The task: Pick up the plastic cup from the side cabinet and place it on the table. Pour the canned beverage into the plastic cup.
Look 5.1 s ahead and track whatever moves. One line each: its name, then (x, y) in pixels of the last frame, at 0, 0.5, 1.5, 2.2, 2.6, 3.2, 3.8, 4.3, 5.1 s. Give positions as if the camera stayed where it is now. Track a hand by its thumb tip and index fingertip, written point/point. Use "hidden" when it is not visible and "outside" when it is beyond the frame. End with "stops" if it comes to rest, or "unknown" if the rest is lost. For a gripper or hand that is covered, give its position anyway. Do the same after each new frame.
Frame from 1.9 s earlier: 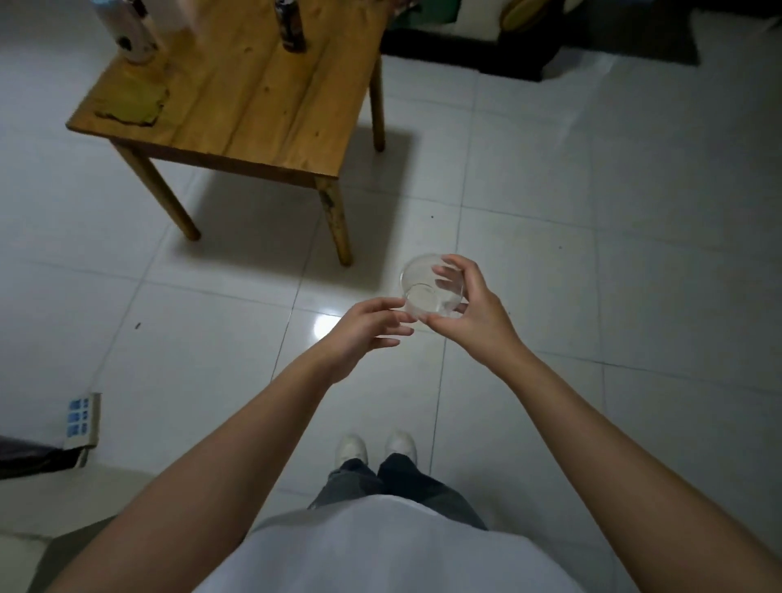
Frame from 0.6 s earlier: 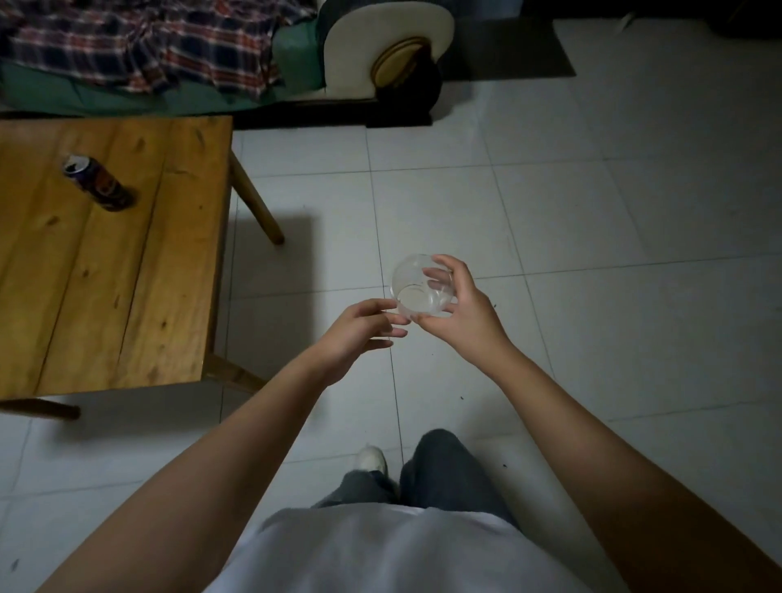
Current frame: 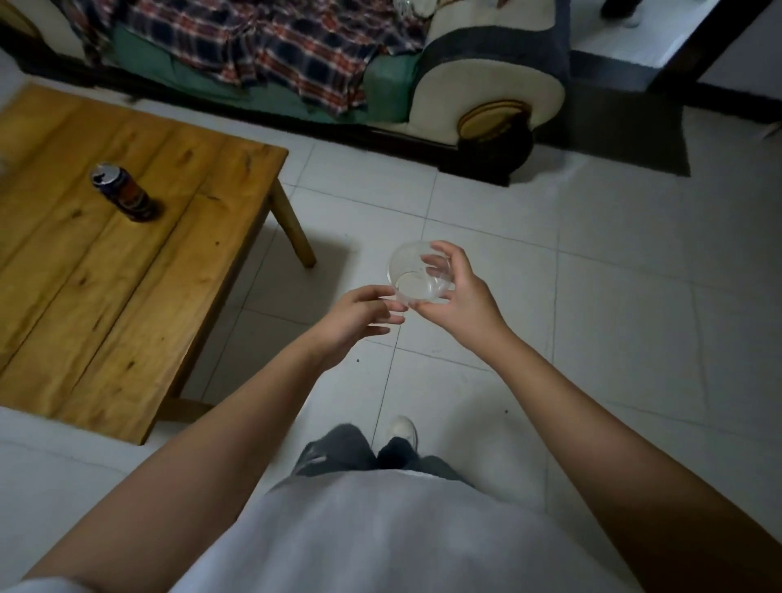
clear plastic cup: (419, 274) (286, 188) (72, 194) (105, 244) (105, 244) (106, 245) (103, 244) (89, 237) outside
blue Pepsi can: (123, 193) (123, 193) (123, 193) (123, 193) (123, 193) (123, 193) (124, 188) (120, 180) (28, 60)
left hand: (397, 308)/(400, 297) (285, 228)/(291, 223) (98, 232)/(96, 230) (121, 257)/(106, 258) (125, 263)/(105, 254) (129, 255)/(88, 267) (125, 239)/(83, 256) (110, 232)/(76, 245) (35, 142)/outside
right hand: (403, 301)/(429, 244) (285, 214)/(281, 165) (85, 211)/(55, 184) (118, 255)/(92, 232) (120, 252)/(97, 231) (159, 202)/(150, 185) (125, 205)/(117, 176) (122, 199)/(112, 169) (47, 94)/outside

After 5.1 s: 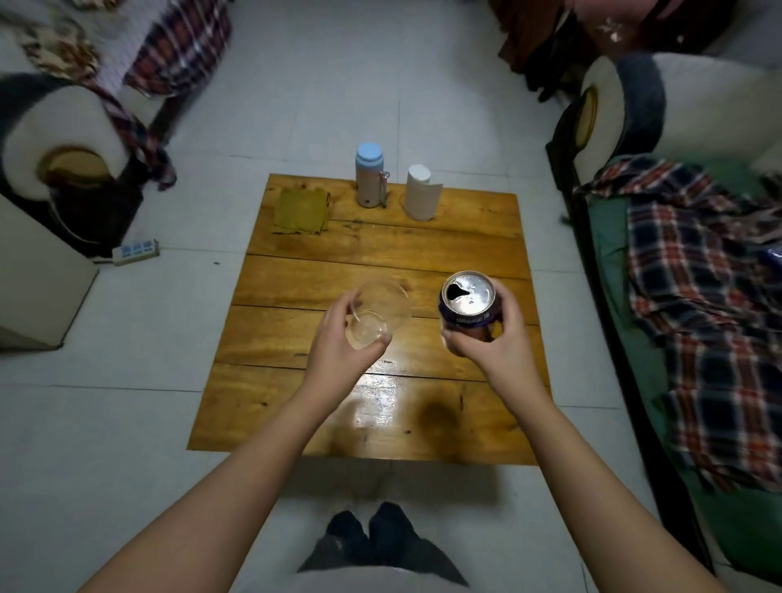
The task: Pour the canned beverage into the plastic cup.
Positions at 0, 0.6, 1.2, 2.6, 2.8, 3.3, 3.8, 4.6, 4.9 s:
clear plastic cup: (376, 314) (393, 309) (394, 298) (394, 299) (394, 301) stops
blue Pepsi can: (468, 307) (479, 273) (466, 264) (472, 256) stops
left hand: (391, 336)/(364, 285) (402, 331)/(383, 277) (402, 319)/(388, 264) (404, 318)/(388, 262) (406, 319)/(390, 262) (408, 324)/(385, 267) (407, 327)/(384, 272) stops
right hand: (441, 335)/(476, 280) (463, 306)/(482, 232) (461, 296)/(465, 224) (460, 286)/(452, 217) (461, 286)/(453, 217) (464, 288)/(454, 221) (465, 289)/(454, 224) stops

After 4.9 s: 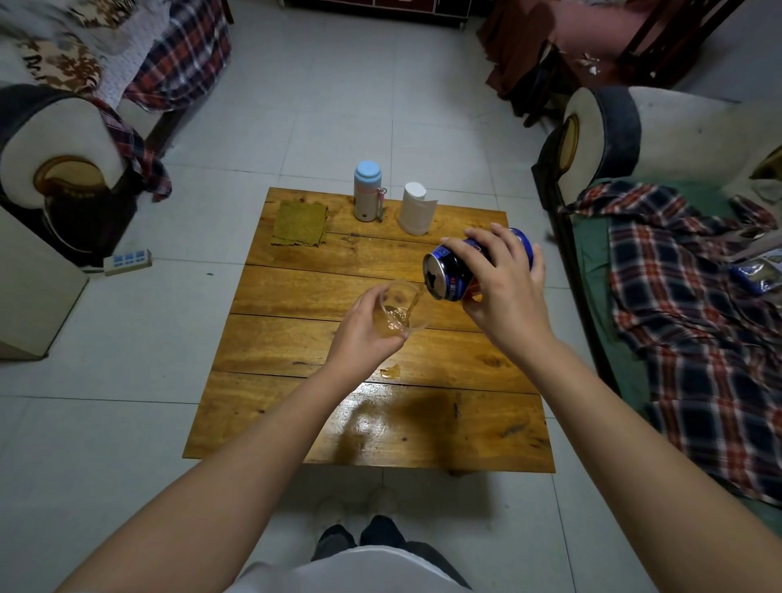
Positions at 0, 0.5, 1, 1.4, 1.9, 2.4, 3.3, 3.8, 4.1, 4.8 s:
clear plastic cup: (398, 311) (396, 311) (395, 312) (397, 312) (394, 304) (377, 298) (365, 317) (368, 323) (367, 325) (368, 329)
blue Pepsi can: (474, 265) (473, 264) (469, 265) (468, 266) (465, 265) (457, 280) (444, 313) (442, 318) (443, 316) (434, 285)
left hand: (409, 332)/(391, 282) (407, 333)/(388, 284) (403, 333)/(386, 284) (406, 331)/(389, 284) (405, 323)/(381, 278) (392, 314)/(367, 276) (380, 330)/(357, 305) (383, 335)/(360, 310) (381, 338)/(359, 311) (386, 330)/(392, 324)
right hand: (464, 295)/(449, 235) (465, 295)/(448, 237) (463, 295)/(444, 237) (462, 297)/(441, 240) (457, 294)/(450, 234) (440, 306)/(461, 253) (429, 328)/(454, 294) (426, 334)/(452, 302) (427, 332)/(452, 298) (410, 309)/(447, 260)

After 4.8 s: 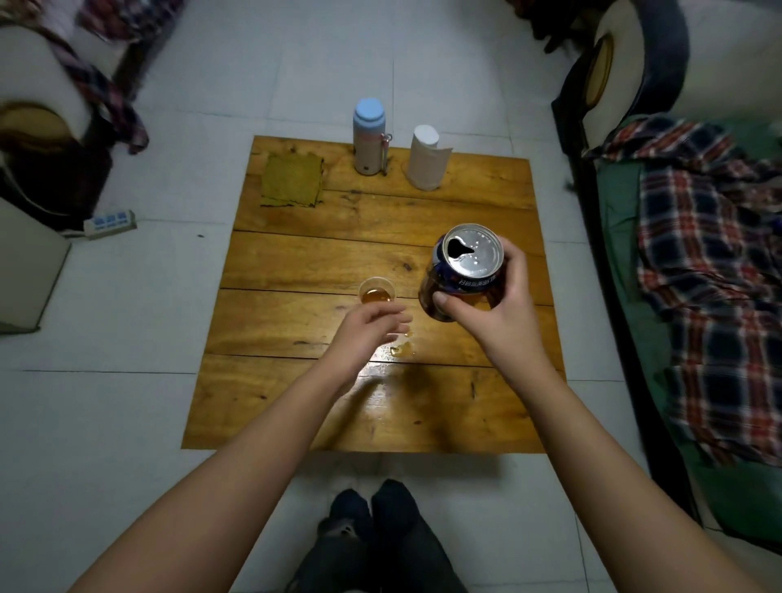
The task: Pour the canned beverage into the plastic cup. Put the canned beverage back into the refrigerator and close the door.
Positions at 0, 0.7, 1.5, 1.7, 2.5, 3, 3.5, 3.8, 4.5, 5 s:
blue Pepsi can: (463, 270) (360, 315) outside outside outside hidden hidden hidden hidden hidden
left hand: (400, 319)/(407, 310) (336, 401)/(350, 356) outside outside outside outside unknown
right hand: (433, 301)/(480, 237) (341, 363)/(361, 266) outside outside unknown

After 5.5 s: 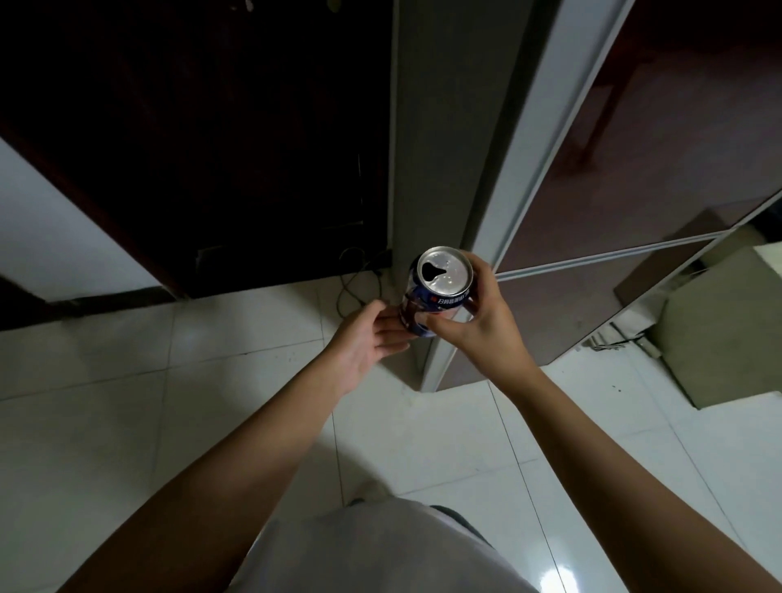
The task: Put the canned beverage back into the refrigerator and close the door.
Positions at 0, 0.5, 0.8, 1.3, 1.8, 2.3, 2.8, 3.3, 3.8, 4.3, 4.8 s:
blue Pepsi can: (436, 290) (550, 276) (608, 245) (608, 223) (606, 250) (623, 315) (777, 462) outside outside outside outside
maroon upper refrigerator door: (648, 134) (648, 134) (648, 134) (648, 134) (648, 134) (712, 142) (746, 174) (780, 195) outside outside outside
left hand: (385, 304)/(409, 314) (480, 290)/(506, 299) (499, 259)/(516, 256) (515, 190)/(487, 190) (514, 184)/(494, 192) (548, 230)/(515, 238) (640, 323)/(602, 326) (709, 380)/(688, 337) (694, 372)/(741, 304) outside outside
right hand: (419, 320)/(447, 258) (527, 308)/(577, 242) (580, 273)/(645, 207) (576, 244)/(646, 191) (573, 266)/(647, 222) (586, 327)/(669, 295) (720, 465)/outside outside outside outside outside

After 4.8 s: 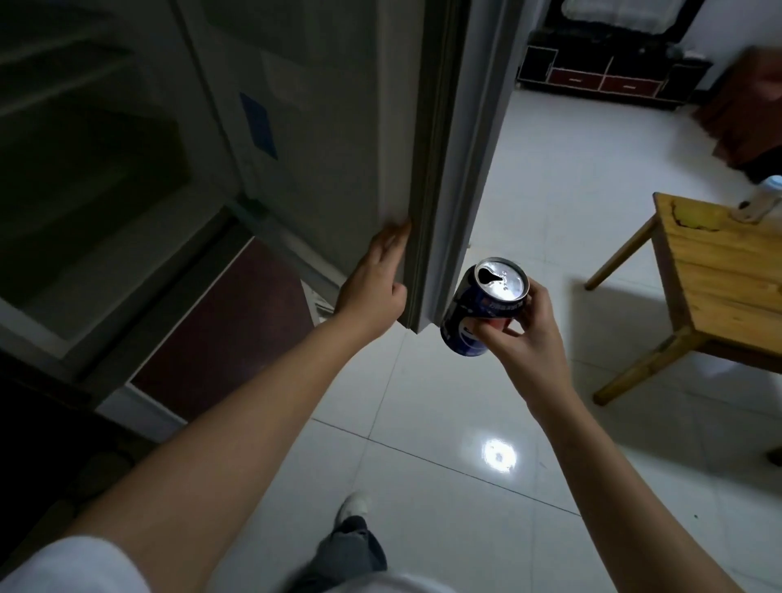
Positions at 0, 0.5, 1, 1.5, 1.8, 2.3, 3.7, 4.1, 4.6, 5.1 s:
blue Pepsi can: (484, 307) (511, 262) (462, 206) (384, 189) (381, 206) (383, 217) (358, 235) stops
maroon upper refrigerator door: (348, 153) (372, 110) (371, 103) (371, 103) (371, 103) (371, 103) (370, 106) (354, 121) (277, 170) (113, 173)
left hand: (394, 280)/(408, 216) (436, 247)/(464, 193) (346, 253)/(363, 221) (347, 258)/(349, 226) (345, 261)/(349, 225) (343, 263)/(349, 222) (320, 274)/(317, 229) (293, 303)/(282, 256) (294, 367)/(273, 308) (177, 388)/(130, 328)
right hand: (469, 324)/(500, 275) (496, 280)/(532, 238) (450, 229)/(479, 183) (367, 206)/(393, 165) (366, 213)/(391, 183) (370, 229)/(399, 202) (486, 199)/(521, 153) (453, 197)/(479, 140) (330, 227)/(353, 149) (126, 285)/(118, 180)

